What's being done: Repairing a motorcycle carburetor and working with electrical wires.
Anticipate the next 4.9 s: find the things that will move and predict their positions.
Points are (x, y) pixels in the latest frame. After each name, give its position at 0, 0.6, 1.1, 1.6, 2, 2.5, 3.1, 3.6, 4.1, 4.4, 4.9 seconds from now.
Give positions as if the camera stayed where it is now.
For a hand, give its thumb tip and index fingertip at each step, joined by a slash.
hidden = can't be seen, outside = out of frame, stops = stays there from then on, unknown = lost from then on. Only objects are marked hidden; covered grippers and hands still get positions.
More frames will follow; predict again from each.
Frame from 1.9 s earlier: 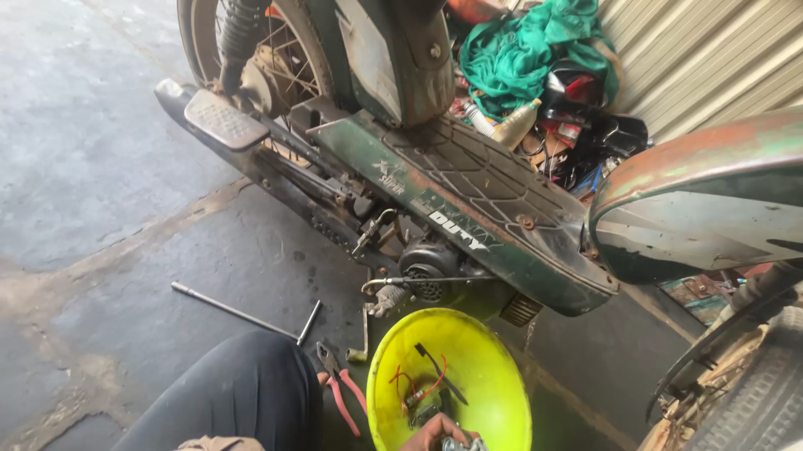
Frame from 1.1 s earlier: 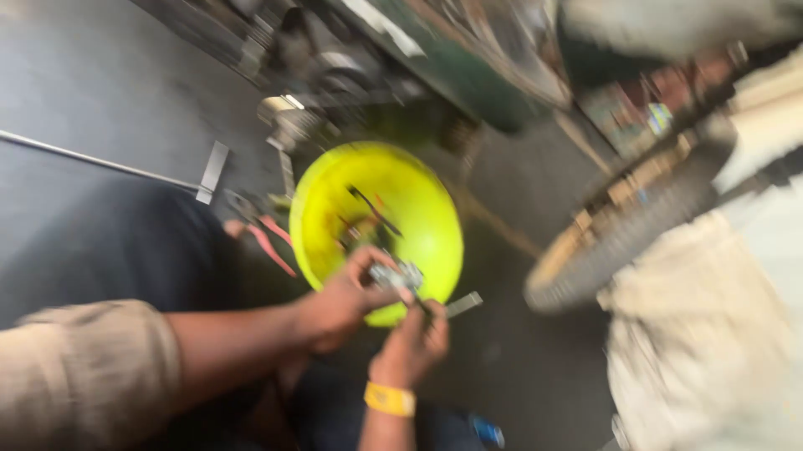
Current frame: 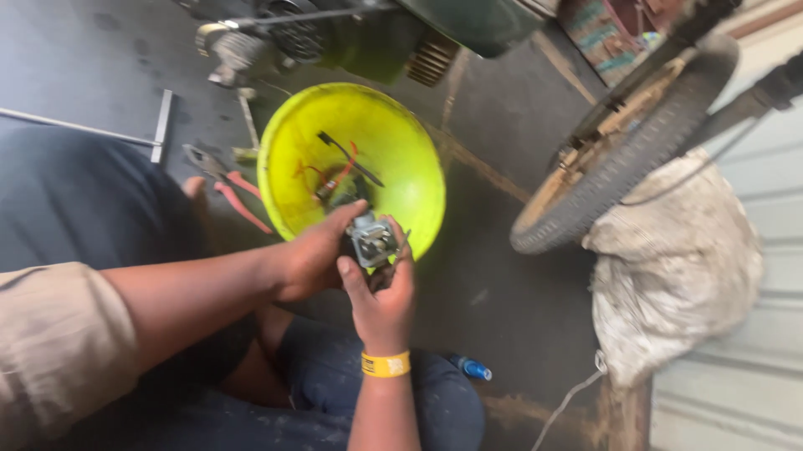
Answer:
metal carburetor body: (373, 241) (331, 143) (329, 127) (337, 132) (333, 141) (345, 179) (356, 212) (354, 217) stops
pink-handled pliers: (223, 180) (223, 180) (223, 180) (199, 175) (225, 258) (299, 340) (326, 325) (316, 304) (331, 301) (339, 301) (341, 299)
blue-handled screwdriver: (393, 259) (284, 289) (317, 300) (317, 300) hidden hidden hidden hidden hidden hidden hidden
left hand: (361, 207)/(385, 242) (307, 108)/(341, 140) (314, 94)/(334, 117) (329, 100)/(337, 119) (325, 106)/(341, 120) (351, 158)/(337, 160) (351, 176)/(356, 196) (369, 192)/(353, 205) (375, 203)/(352, 204) stops
right hand: (345, 261)/(382, 222) (289, 291)/(287, 286) (271, 259)/(269, 247) (249, 250)/(256, 247) (258, 286)/(269, 282) (354, 387)/(324, 326) (352, 382)/(341, 337) (357, 367)/(342, 326) (348, 363)/(335, 315) (347, 360)/(339, 310) (345, 357)/(341, 306)

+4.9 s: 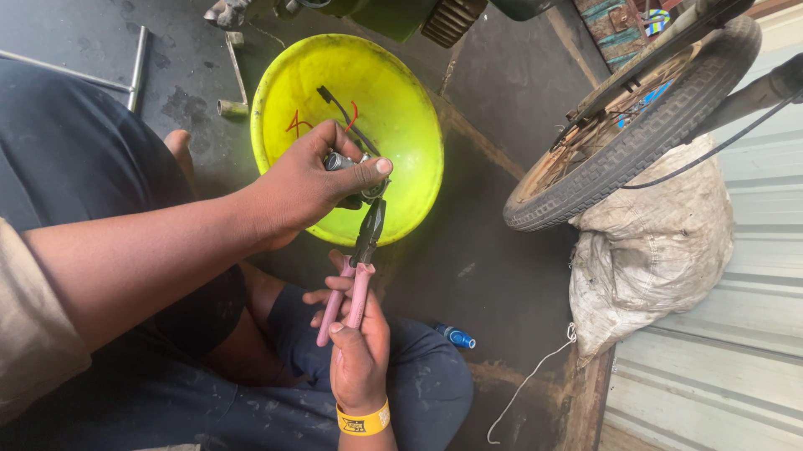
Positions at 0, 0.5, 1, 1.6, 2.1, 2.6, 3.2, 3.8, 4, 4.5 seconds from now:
metal carburetor body: (356, 178) (356, 181) (346, 178) (343, 177) (343, 177) (344, 176) (336, 177) (339, 177) (341, 174) (312, 102)
left hand: (384, 166)/(360, 162) (384, 180)/(355, 166) (369, 165)/(345, 159) (364, 161)/(337, 156) (370, 163)/(339, 159) (372, 168)/(339, 158) (360, 162)/(333, 160) (358, 158)/(336, 153) (354, 152)/(332, 152) (316, 72)/(294, 83)
right hand: (337, 328)/(334, 273) (336, 322)/(334, 284) (339, 313)/(346, 261) (336, 314)/(334, 277) (339, 316)/(351, 259) (340, 311)/(348, 257) (340, 311)/(346, 262) (343, 322)/(346, 266) (334, 331)/(332, 272) (351, 296)/(351, 244)

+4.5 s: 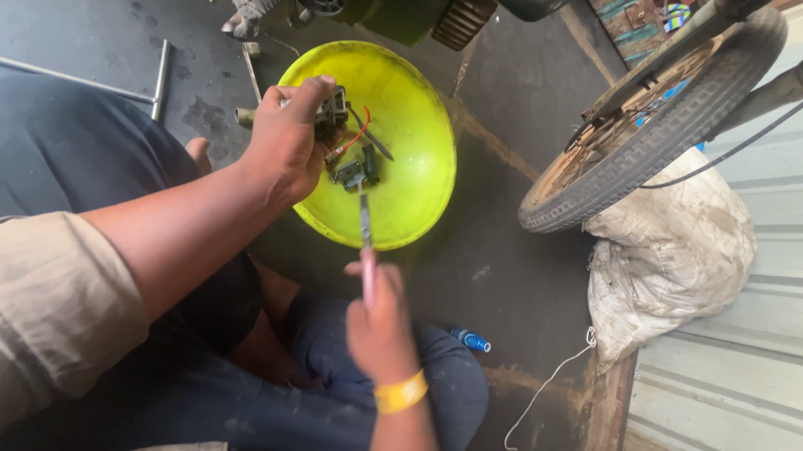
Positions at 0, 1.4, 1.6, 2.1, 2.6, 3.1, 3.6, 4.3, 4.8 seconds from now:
metal carburetor body: (324, 110) (355, 174) (360, 157) (315, 142) (318, 128) (308, 114) (315, 115) (326, 123) (312, 125)
pink-handled pliers: (368, 251) (451, 276) (469, 285) (471, 277) (427, 244) (381, 234) (351, 249) (333, 257) (321, 263)
left hand: (328, 82)/(307, 92) (365, 186)/(360, 141) (371, 178)/(359, 135) (310, 83)/(356, 126) (306, 70)/(349, 117) (289, 56)/(336, 97) (301, 59)/(341, 100) (314, 66)/(341, 108) (294, 74)/(319, 112)
right hand: (362, 296)/(362, 245) (420, 318)/(416, 272) (429, 323)/(426, 280) (437, 308)/(441, 268) (416, 282)/(418, 251) (390, 279)/(381, 255) (372, 285)/(353, 249) (310, 277)/(321, 240) (242, 234)/(261, 203)

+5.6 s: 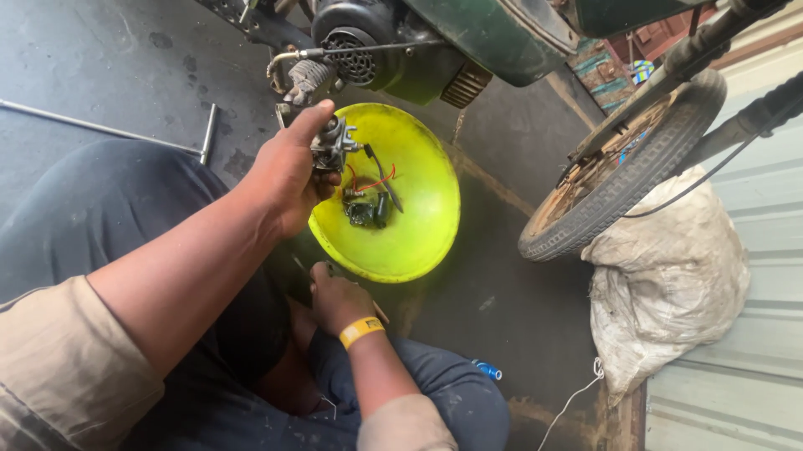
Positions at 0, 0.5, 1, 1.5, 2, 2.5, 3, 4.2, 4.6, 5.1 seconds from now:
metal carburetor body: (329, 143) (375, 213) (370, 200) (333, 171) (355, 186) (355, 180) (356, 182) (366, 198) (381, 215) (354, 178)
blue-handled screwdriver: hidden (419, 275) (401, 277) (339, 226) (352, 275) (354, 267) (348, 267) (343, 273) (363, 265) (417, 296)
left hand: (322, 102)/(334, 129) (359, 179)/(383, 204) (338, 181)/(367, 199) (297, 161)/(327, 181) (340, 166)/(357, 193) (341, 162)/(352, 180) (339, 162)/(346, 177) (352, 177)/(347, 190) (376, 200)/(378, 209) (343, 141)/(363, 160)
right hand: (315, 287)/(322, 282) (449, 282)/(443, 274) (433, 300)/(414, 284) (550, 333)/(520, 327) (364, 314)/(349, 288) (362, 302)/(348, 276) (355, 306)/(342, 281) (340, 296)/(329, 310) (363, 289)/(354, 274) (437, 329)/(428, 288)

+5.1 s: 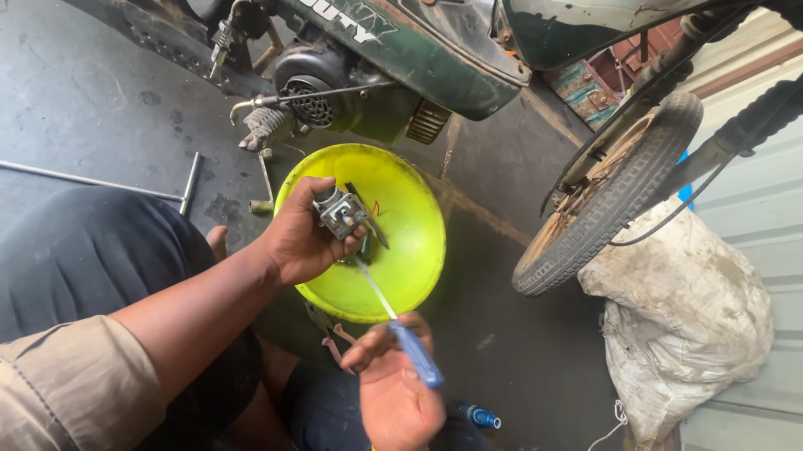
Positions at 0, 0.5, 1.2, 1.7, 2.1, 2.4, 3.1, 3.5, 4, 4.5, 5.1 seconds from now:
metal carburetor body: (340, 212) (324, 190) (323, 198) (320, 195) (328, 198) (335, 206) (338, 206) (333, 207) (321, 193) stops
blue-handled screwdriver: (397, 326) (357, 315) (346, 315) (345, 312) (343, 308) (344, 305) (346, 294) (345, 292) (351, 297) (339, 308) (336, 306)
left hand: (327, 177)/(349, 194) (295, 156)/(335, 172) (318, 165)/(330, 151) (315, 164)/(331, 147) (326, 171)/(340, 151) (335, 180)/(344, 171) (336, 183)/(341, 179) (333, 189)/(335, 183) (309, 163)/(342, 156) (316, 165)/(348, 151) (314, 166)/(347, 146)
right hand: (417, 359)/(409, 317) (350, 350)/(378, 295) (349, 337)/(349, 302) (349, 336)/(347, 300) (342, 335)/(344, 297) (341, 332)/(346, 294) (342, 324)/(349, 287) (342, 327)/(347, 285) (347, 320)/(356, 282) (337, 329)/(342, 288) (329, 331)/(342, 283)

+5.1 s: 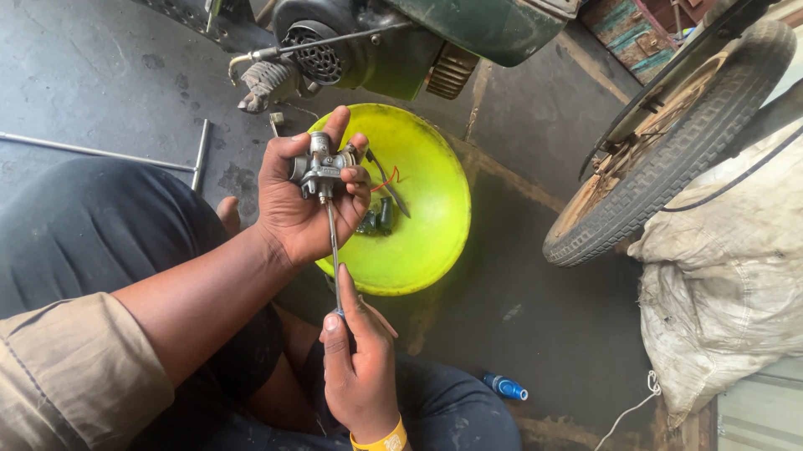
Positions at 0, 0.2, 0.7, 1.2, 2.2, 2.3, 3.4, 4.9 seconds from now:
metal carburetor body: (321, 168) (324, 167) (333, 176) (345, 177) (336, 178) (334, 178) (333, 177) (343, 177)
left hand: (304, 135)/(343, 111) (304, 136)/(342, 111) (319, 154)/(354, 133) (332, 157)/(360, 133) (321, 150)/(355, 131) (318, 149)/(354, 129) (315, 152)/(354, 129) (328, 156)/(362, 136)
right hand: (330, 317)/(344, 265) (327, 319)/(341, 267) (335, 317)/(349, 272) (352, 309)/(358, 269) (355, 307)/(348, 281) (354, 307)/(344, 281) (347, 305)/(336, 274) (348, 309)/(350, 272)

